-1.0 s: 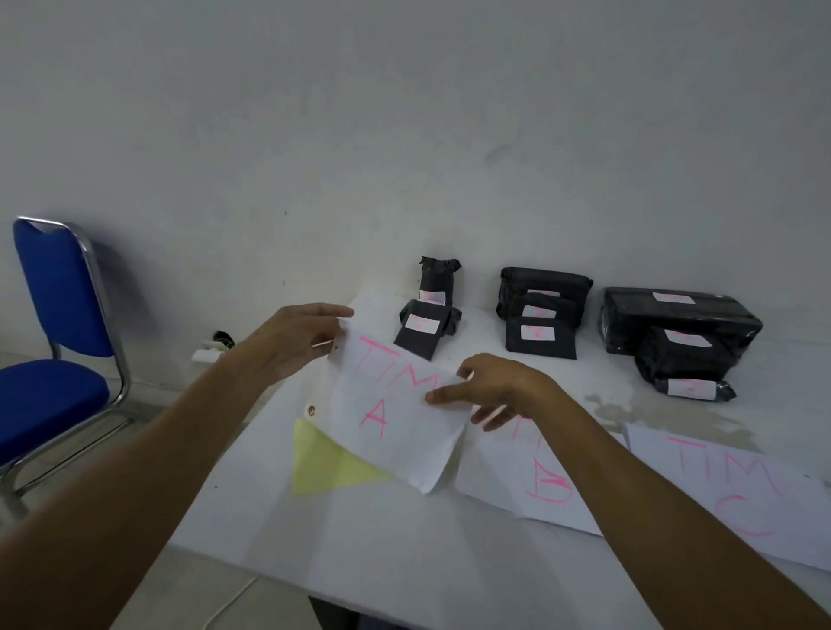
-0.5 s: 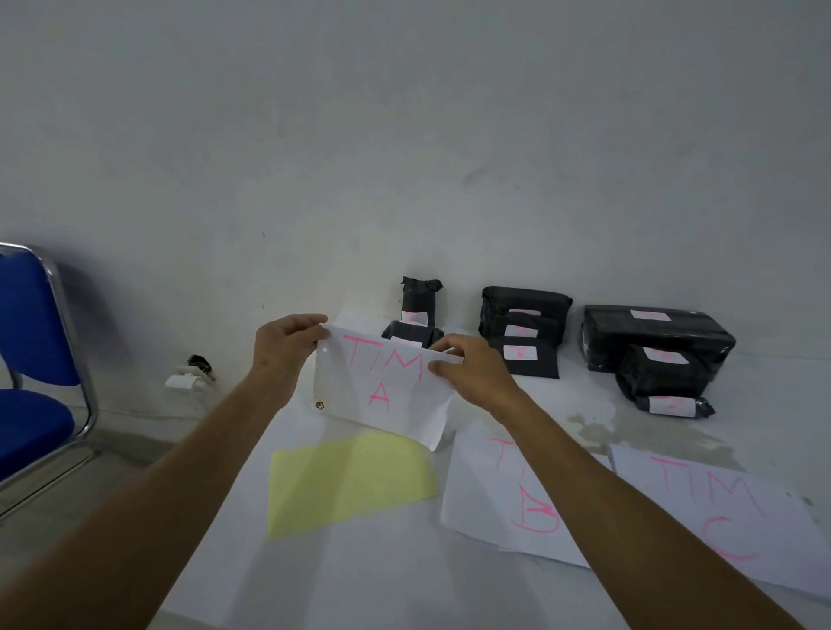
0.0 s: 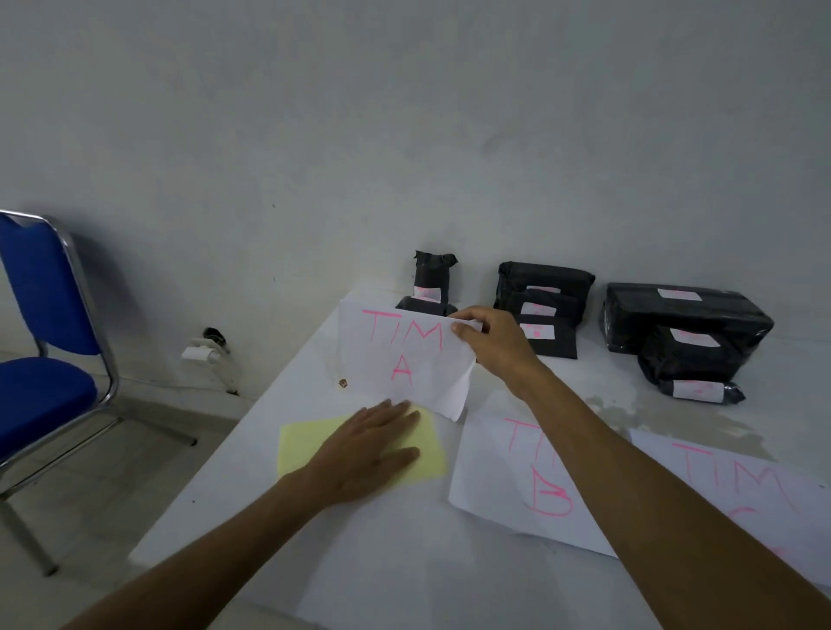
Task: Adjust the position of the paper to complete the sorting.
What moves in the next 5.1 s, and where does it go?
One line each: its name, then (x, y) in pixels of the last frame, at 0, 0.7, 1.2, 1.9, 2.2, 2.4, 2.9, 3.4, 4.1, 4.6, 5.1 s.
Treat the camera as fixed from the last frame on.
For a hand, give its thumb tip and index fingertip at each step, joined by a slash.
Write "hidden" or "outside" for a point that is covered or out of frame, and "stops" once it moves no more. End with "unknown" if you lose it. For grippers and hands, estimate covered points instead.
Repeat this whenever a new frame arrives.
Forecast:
white paper sign marked TIM A: (404, 360) (395, 383) (389, 375) (389, 383) (388, 383) (397, 390) stops
white paper sign marked TIM B: (539, 481) (539, 481) (539, 481) (539, 481) (539, 481) (539, 481) (539, 481) (553, 483) (606, 458) (615, 411) (588, 404)
yellow paper sheet: (361, 452) (332, 487) stops
left hand: (416, 450)/(415, 410) (361, 372)/(343, 382) (354, 315)/(338, 326) (344, 324)/(332, 323) (351, 321)/(316, 308) (409, 338)/(398, 323) (543, 473)/(503, 429) (569, 479)/(510, 410) (535, 397)/(509, 384) (538, 327)/(511, 343) (528, 355)/(531, 321)
right hand: (454, 322)/(447, 321) (447, 337)/(437, 331) (437, 335)/(442, 323) (440, 349)/(446, 342) (447, 345)/(466, 335) (501, 341)/(510, 346) (591, 466)/(607, 435) (614, 449)/(629, 434) (669, 391)/(676, 371) (726, 358)/(714, 328) (688, 364)/(675, 342)

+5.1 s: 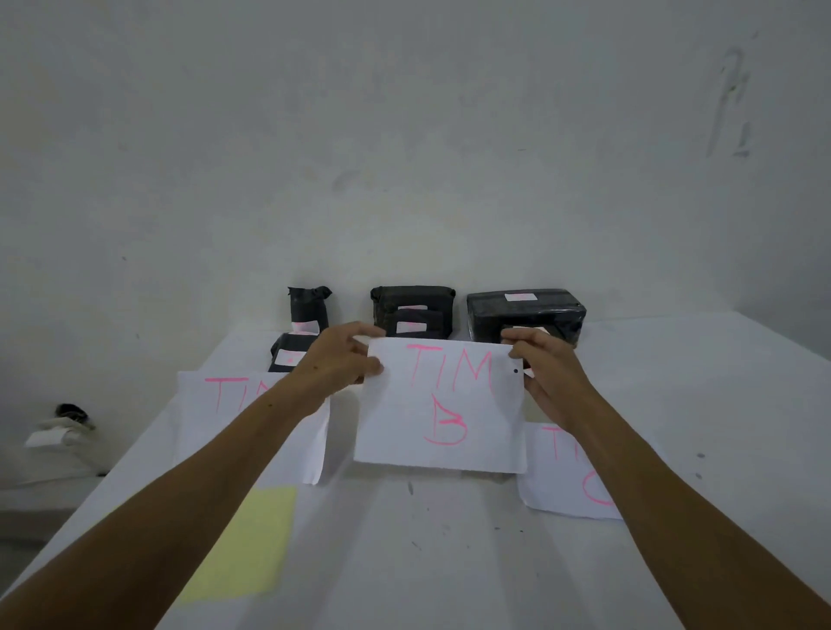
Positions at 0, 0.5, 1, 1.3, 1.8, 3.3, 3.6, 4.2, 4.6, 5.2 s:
white paper sign marked TIM B: (443, 404) (422, 417) (427, 410) stops
white paper sign marked TIM C: (595, 472) (595, 472) (595, 472) (595, 472) (595, 472) (601, 449) (626, 433) (623, 408) (621, 413) (606, 435)
left hand: (381, 370)/(383, 338) (372, 361)/(358, 365) (375, 367)/(342, 377) (381, 358)/(358, 344) (386, 353)/(361, 337) (554, 436)/(552, 398) (589, 394)/(553, 376) (561, 349)/(540, 370) (575, 373)/(572, 380) (562, 392)/(513, 353)
right hand: (510, 354)/(499, 337) (481, 371)/(475, 360) (481, 365)/(476, 353) (483, 367)/(481, 351) (478, 359)/(482, 345) (668, 429)/(669, 423) (698, 388)/(691, 386) (721, 390)/(689, 365) (697, 380)/(686, 382) (677, 365)/(667, 381)

